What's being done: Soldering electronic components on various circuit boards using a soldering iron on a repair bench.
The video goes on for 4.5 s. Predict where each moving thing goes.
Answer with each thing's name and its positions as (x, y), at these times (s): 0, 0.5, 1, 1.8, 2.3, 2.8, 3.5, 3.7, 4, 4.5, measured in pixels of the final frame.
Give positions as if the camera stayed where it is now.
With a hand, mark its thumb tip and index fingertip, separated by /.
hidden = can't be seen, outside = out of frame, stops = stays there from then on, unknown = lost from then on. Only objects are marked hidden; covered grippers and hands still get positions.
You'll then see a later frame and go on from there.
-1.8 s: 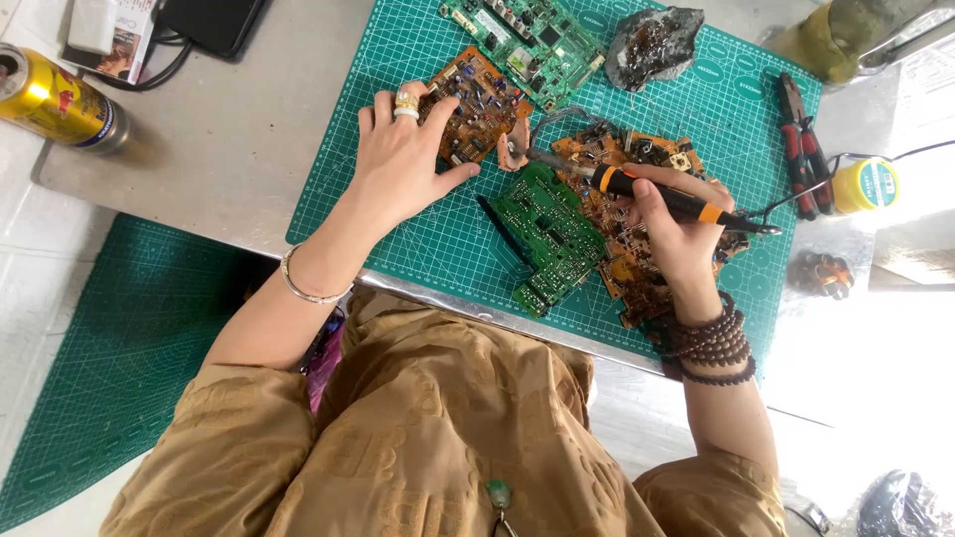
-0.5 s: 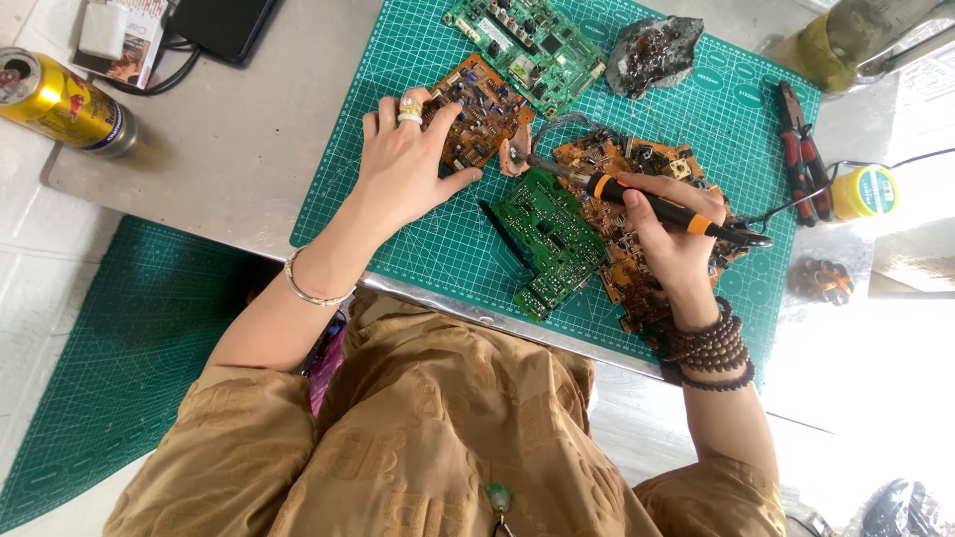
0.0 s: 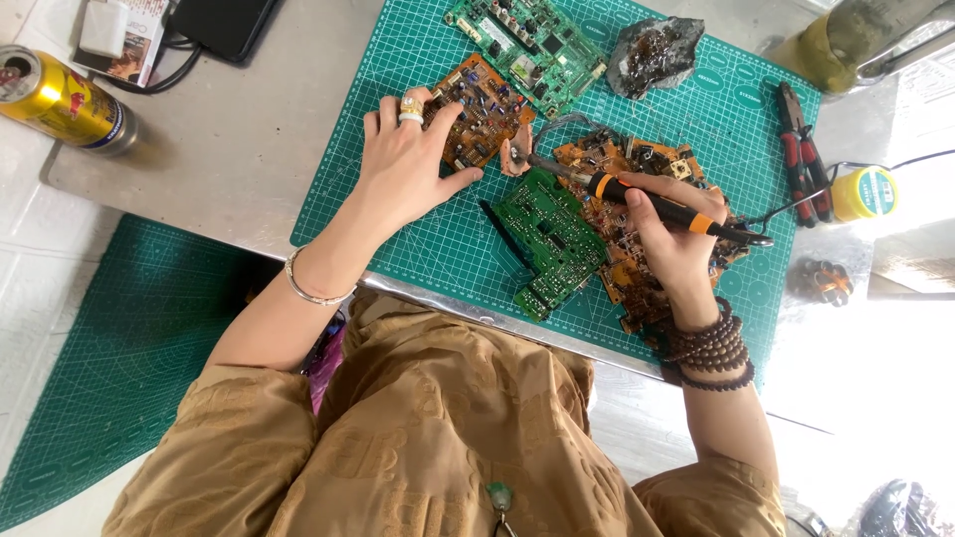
black and orange soldering iron: (634, 197) (637, 194) (637, 192) (637, 193) (651, 184) (656, 180) (650, 183) (648, 185) (642, 195) (636, 196)
right hand: (628, 187)/(622, 175) (631, 187)/(624, 177) (634, 186)/(626, 174) (632, 184)/(624, 175) (659, 172)/(643, 168) (666, 165)/(647, 170) (658, 167)/(642, 169) (655, 173)/(641, 171) (647, 182)/(633, 177) (635, 186)/(626, 176)

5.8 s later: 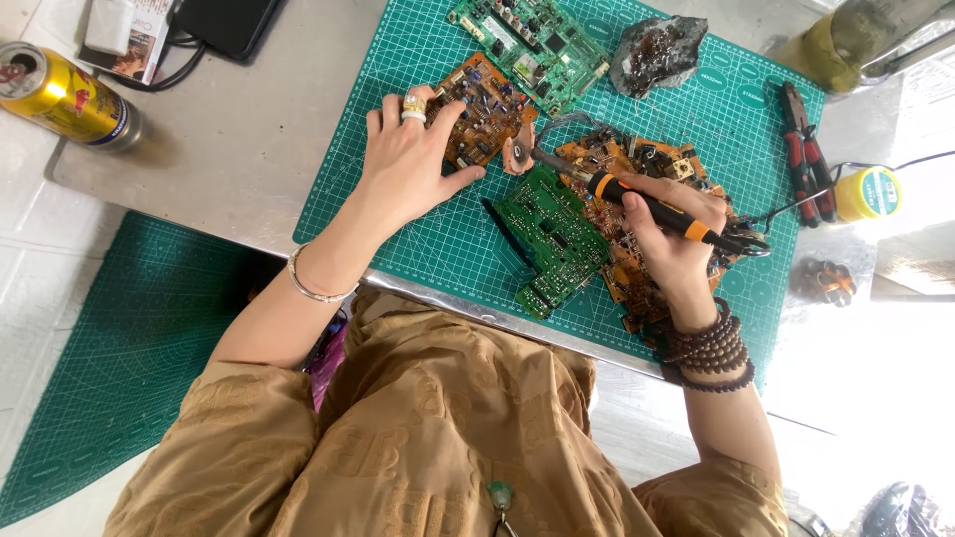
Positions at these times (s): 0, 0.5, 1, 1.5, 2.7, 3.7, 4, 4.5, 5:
black and orange soldering iron: (631, 198) (629, 202) (627, 199) (626, 199) (622, 208) (677, 179) (715, 190) (725, 211) (714, 214)
right hand: (626, 191)/(623, 180) (624, 193)/(619, 185) (621, 195)/(618, 183) (620, 195)/(618, 183) (613, 203)/(611, 191) (703, 165)/(691, 181) (760, 161)/(766, 178) (764, 173)/(769, 183) (754, 176)/(758, 182)

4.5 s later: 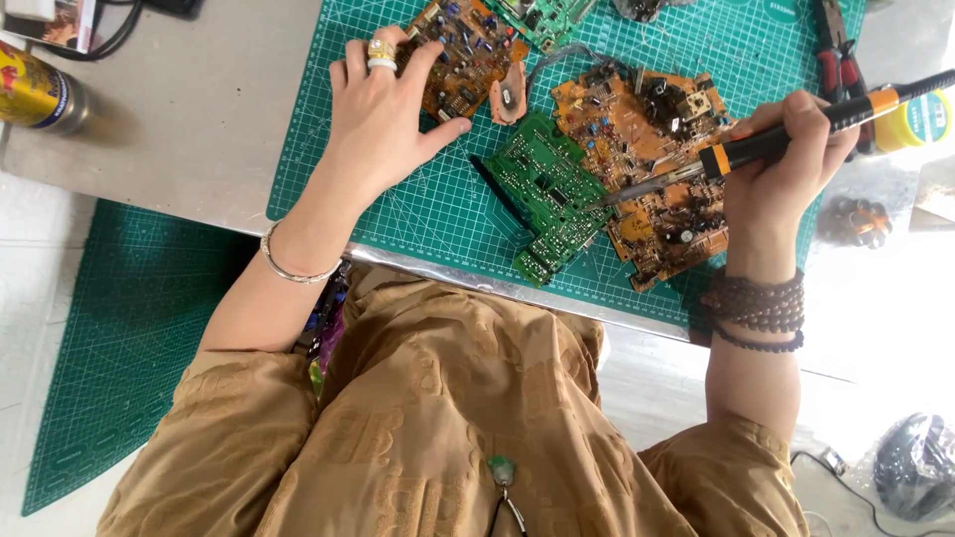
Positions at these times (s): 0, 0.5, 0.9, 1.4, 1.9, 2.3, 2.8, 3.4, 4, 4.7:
black and orange soldering iron: (746, 151) (734, 155) (728, 161) (714, 163) (715, 165) (716, 165) (721, 166) (831, 149) (863, 146) (887, 137)
left hand: (465, 120)/(431, 47) (465, 119)/(433, 45) (465, 119)/(434, 47) (466, 120)/(433, 48) (466, 121)/(433, 48) (467, 120)/(434, 48) (465, 121)/(434, 48) (534, 198)/(546, 187) (571, 219)/(558, 209) (566, 212)/(534, 233)
right hand: (795, 101)/(801, 114) (783, 106)/(786, 114) (769, 109)/(772, 123) (751, 112)/(757, 121) (746, 116)/(746, 134) (751, 117)/(743, 142) (757, 117)/(755, 132) (894, 109)/(837, 139) (928, 118)/(859, 144) (952, 95)/(892, 126)

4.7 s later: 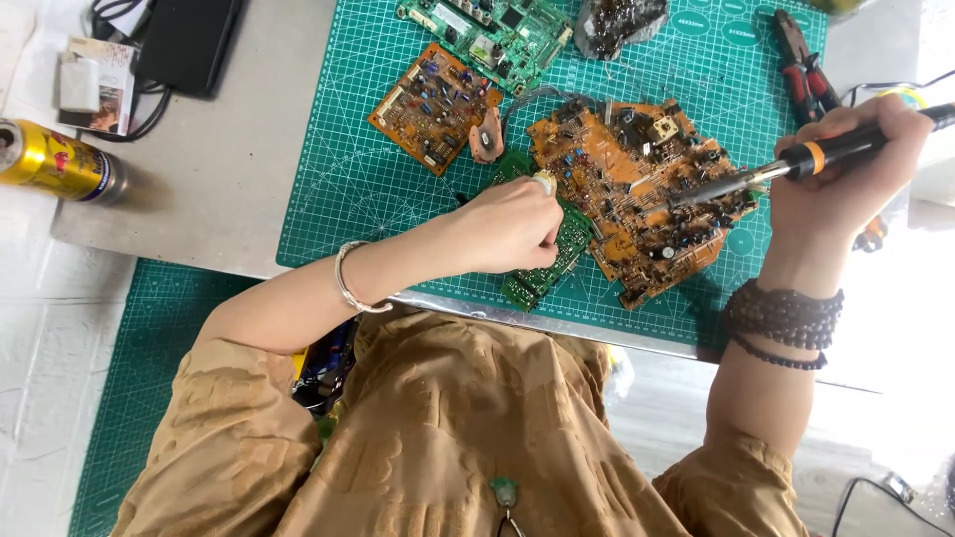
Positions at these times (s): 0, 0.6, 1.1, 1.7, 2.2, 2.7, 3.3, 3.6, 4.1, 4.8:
black and orange soldering iron: (836, 149) (833, 152) (828, 150) (829, 154) (820, 150) (811, 148) (794, 144) (802, 144) (791, 152) (760, 164)
dark green circuit board: (558, 239) (558, 239) (558, 239) (558, 239) (558, 239) (558, 239) (558, 239) (541, 221) (551, 234) (552, 238)
left hand: (548, 242)/(516, 263) (557, 253)/(534, 257) (553, 253)/(544, 253) (489, 174)/(493, 171) (483, 246)/(487, 233) (447, 271)/(476, 267) (465, 256)/(472, 239) (538, 319)/(533, 278) (520, 268)/(536, 248) (507, 249)/(517, 247)
right hand: (886, 106)/(839, 138) (884, 110)/(845, 140) (877, 115)/(828, 148) (881, 117)/(830, 147) (870, 113)/(823, 139) (858, 108)/(807, 141) (844, 104)/(816, 136) (855, 100)/(837, 121) (849, 105)/(857, 118) (800, 150)/(758, 151)

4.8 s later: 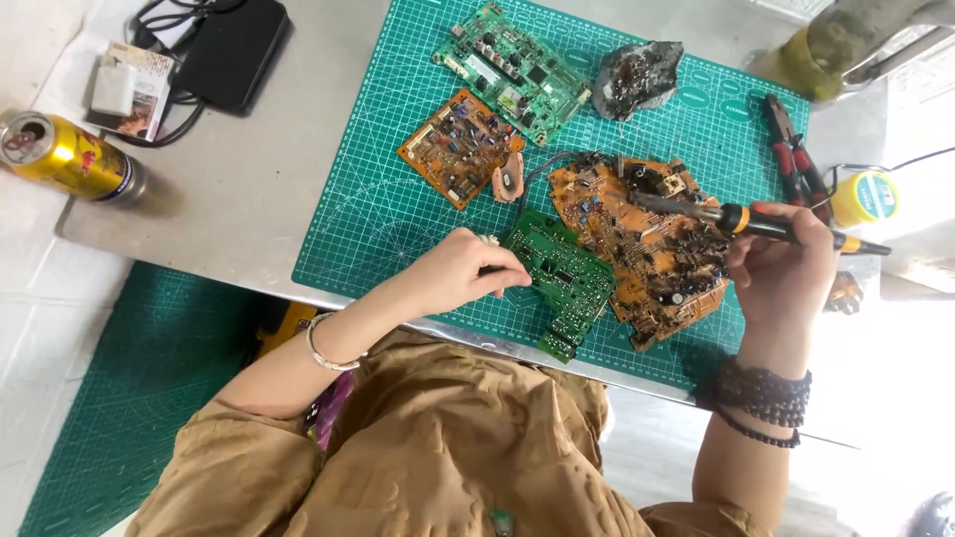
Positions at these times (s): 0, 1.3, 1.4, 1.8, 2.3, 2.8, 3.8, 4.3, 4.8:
black and orange soldering iron: (761, 225) (801, 255) (794, 276) (745, 353) (728, 353) (720, 350) (716, 350) (715, 353) (716, 385)
black tweezers: (504, 270) (518, 274) (517, 273) (517, 275) (522, 273) (524, 277) stops
left hand: (524, 283)/(532, 282) (540, 287)/(543, 281) (541, 286)/(546, 275) (540, 291)/(546, 281) (549, 290)/(549, 288) stops
right hand: (798, 216)/(759, 213) (835, 247)/(793, 235) (809, 270)/(790, 263) (761, 345)/(740, 347) (757, 343)/(729, 344) (753, 344)/(724, 346) (750, 343)/(720, 346) (753, 347)/(719, 352) (753, 380)/(731, 391)

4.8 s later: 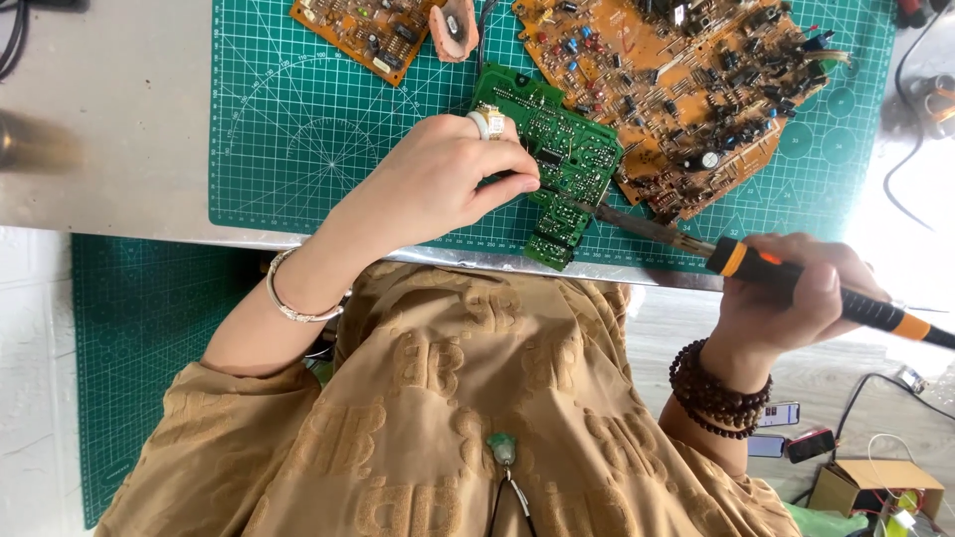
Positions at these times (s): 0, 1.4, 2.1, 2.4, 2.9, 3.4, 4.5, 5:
black and orange soldering iron: (766, 272) (756, 273) (757, 266) (757, 266) (760, 270) (763, 277) (737, 306) (738, 306)
right hand: (819, 261)/(786, 276) (812, 260)/(753, 252) (809, 250)/(750, 243) (811, 249)/(749, 243) (815, 258)/(755, 255) (819, 268)/(764, 268) (778, 309)/(741, 281) (783, 313)/(749, 283)

